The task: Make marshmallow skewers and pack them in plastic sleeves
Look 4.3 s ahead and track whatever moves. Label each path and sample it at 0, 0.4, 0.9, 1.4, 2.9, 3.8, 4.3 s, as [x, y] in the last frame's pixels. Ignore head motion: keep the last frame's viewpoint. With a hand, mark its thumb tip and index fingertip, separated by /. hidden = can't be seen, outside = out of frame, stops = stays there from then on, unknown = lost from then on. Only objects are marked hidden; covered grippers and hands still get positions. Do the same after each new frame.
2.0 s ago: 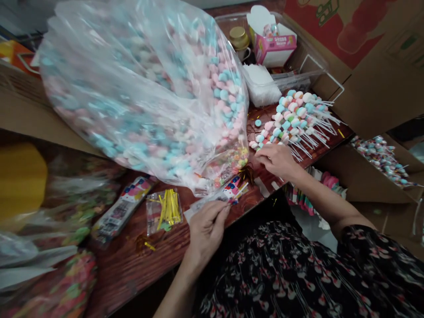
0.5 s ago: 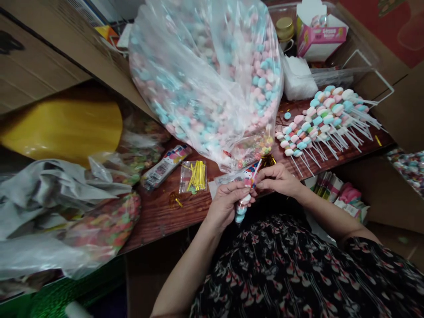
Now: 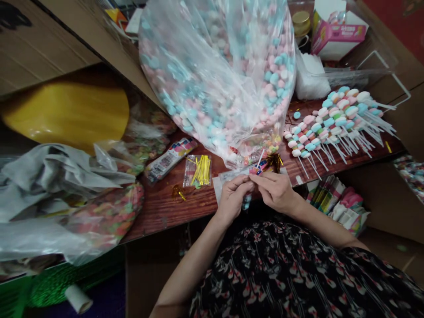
marshmallow skewer in printed sleeve: [248, 193] [250, 187] [257, 183] [247, 222] [263, 199] hidden hidden
gold twist tie: [254, 175] [255, 176] [260, 180] [265, 213] hidden hidden hidden
left hand: [254, 181]/[254, 188] [255, 181]/[257, 182] [259, 181]/[260, 184] [267, 218]/[266, 219] [250, 185]/[252, 169] [177, 253]/[174, 246] [249, 182]/[250, 182]
right hand: [259, 183]/[246, 175] [259, 180]/[250, 167] [261, 186]/[262, 187] [275, 217]/[268, 216] [253, 197]/[258, 203] [263, 182]/[261, 183] [300, 162]/[301, 165]

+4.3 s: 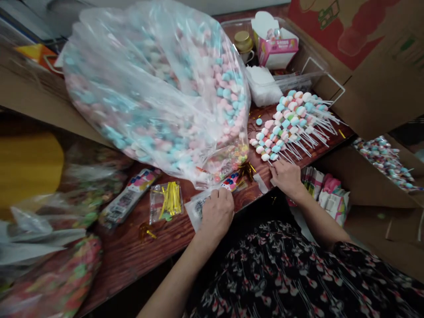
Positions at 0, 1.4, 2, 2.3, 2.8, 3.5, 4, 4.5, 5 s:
pink and white marshmallow skewer: hidden [248, 181] [246, 183] [243, 186] [252, 181] [246, 181] [241, 182] [242, 181] [240, 186]
left hand: [225, 201]/[228, 200] [212, 199]/[215, 198] [212, 198]/[213, 200] [213, 199]/[214, 200] [214, 198]/[216, 194] [213, 196]/[213, 200] stops
right hand: [271, 168]/[274, 170] [275, 188]/[272, 188] [275, 181]/[271, 183] [272, 182]/[268, 183] [281, 183]/[277, 183] [274, 183]/[270, 185] [270, 180]/[265, 183] [273, 177]/[266, 178] [269, 181]/[263, 183]

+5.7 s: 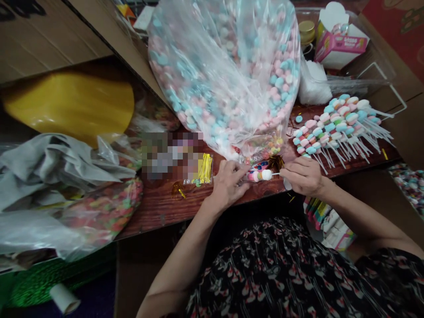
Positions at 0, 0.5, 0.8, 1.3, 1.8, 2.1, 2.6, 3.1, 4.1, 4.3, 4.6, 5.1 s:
pink and white marshmallow skewer: [258, 176] [261, 189] [259, 190] [260, 188] [254, 190] [256, 189] [256, 173] [248, 202] [247, 192] [247, 190] [247, 187] [258, 190]
printed clear plastic sleeve: [245, 178] [256, 191] [253, 190] [255, 189] [249, 191] [256, 189] [256, 173] [248, 201] [247, 191] [247, 190] [247, 187] [258, 190]
left hand: [251, 182]/[252, 168] [277, 204]/[267, 195] [271, 201]/[260, 189] [267, 202]/[266, 182] [254, 193]/[249, 195] [270, 201]/[266, 191] [245, 173]/[246, 171] [251, 185]/[253, 184] [257, 208]/[255, 211] [255, 200]/[262, 195] [252, 181]/[252, 185] [265, 174]/[265, 175]
right hand: [286, 175]/[279, 177] [286, 185]/[282, 188] [287, 189]/[285, 193] [285, 186]/[281, 188] [277, 188]/[281, 190] [267, 185]/[269, 186] [269, 162]/[266, 151] [251, 178]/[252, 183] [259, 203]/[259, 201] [262, 192]/[264, 196] [283, 148]/[278, 146] [296, 146]/[291, 147]

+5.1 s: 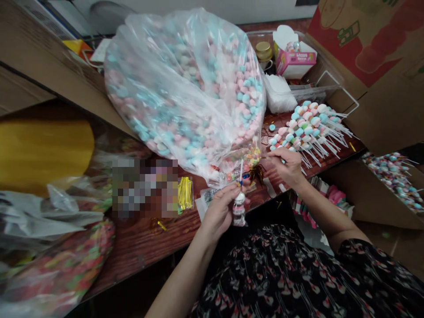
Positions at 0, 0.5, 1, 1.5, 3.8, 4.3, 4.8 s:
pink and white marshmallow skewer: [239, 208] [241, 207] [233, 209] [235, 211] [204, 206] [199, 291] hidden
printed clear plastic sleeve: [239, 208] [241, 207] [233, 209] [235, 211] [204, 206] [199, 291] hidden
gold twist tie: [264, 158] [248, 186] [244, 196] [239, 194] hidden hidden hidden
left hand: [244, 191]/[245, 191] [245, 192]/[244, 193] [238, 196]/[239, 197] [237, 199]/[238, 199] [207, 217]/[213, 202] [184, 290]/[188, 276] [177, 271]/[177, 258]
right hand: [270, 157]/[266, 158] [253, 191]/[249, 193] [253, 193]/[246, 195] [243, 199]/[237, 195] [226, 218]/[226, 221] [182, 275]/[184, 273] [255, 189]/[252, 190]

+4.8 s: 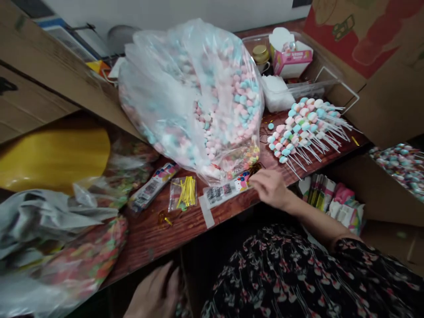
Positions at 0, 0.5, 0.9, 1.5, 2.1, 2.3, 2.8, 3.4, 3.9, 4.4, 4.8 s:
blue and pink marshmallow skewer: hidden [280, 153] [280, 153] [277, 164] [262, 182] [263, 180] [264, 179] [257, 184] [242, 188] stops
printed clear plastic sleeve: [227, 191] [227, 191] [229, 186] [234, 185] [232, 190] stops
left hand: [184, 262]/[183, 250] [232, 198]/[235, 192] [233, 193]/[234, 190] [228, 194]/[230, 193] [228, 192]/[224, 195] [227, 191]/[230, 189] [226, 192]/[228, 190] [227, 193]/[230, 191] [230, 196]/[230, 185] [231, 194]/[233, 185] [235, 194]/[235, 180]
right hand: [254, 185]/[251, 186] [293, 160]/[294, 155] [293, 158]/[293, 159] [298, 171]/[294, 169] [284, 183]/[279, 183] [283, 183]/[279, 183] [283, 182]/[279, 182] [278, 180]/[273, 181] [262, 183]/[259, 184] [264, 191]/[261, 191] [265, 186]/[257, 186]

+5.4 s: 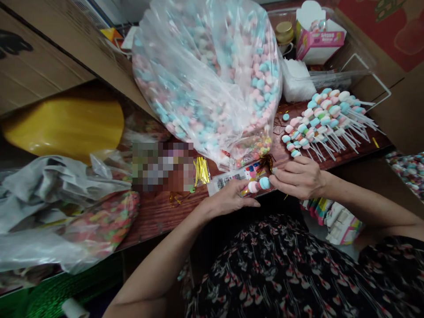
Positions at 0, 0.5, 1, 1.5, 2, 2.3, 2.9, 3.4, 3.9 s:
blue and pink marshmallow skewer: [254, 186] [247, 186] [249, 196] [249, 198] [248, 195] [245, 181] [248, 191] [243, 191] [243, 191]
printed clear plastic sleeve: [243, 191] [242, 188] [243, 201] [242, 204] [245, 197] [235, 186] [236, 199] [240, 192] [243, 191]
left hand: [259, 204]/[257, 195] [254, 195]/[249, 189] [254, 220]/[253, 204] [255, 227]/[260, 201] [258, 213]/[263, 178] [241, 194]/[236, 178] [240, 219]/[238, 210] [247, 198]/[243, 195] [248, 196]/[246, 194]
right hand: [276, 183]/[272, 184] [266, 178]/[267, 180] [266, 183]/[264, 181] [264, 182]/[265, 182] [268, 186]/[266, 188] [264, 177]/[263, 181] [272, 183]/[266, 183] [266, 188]/[267, 192] [257, 192]/[253, 194]

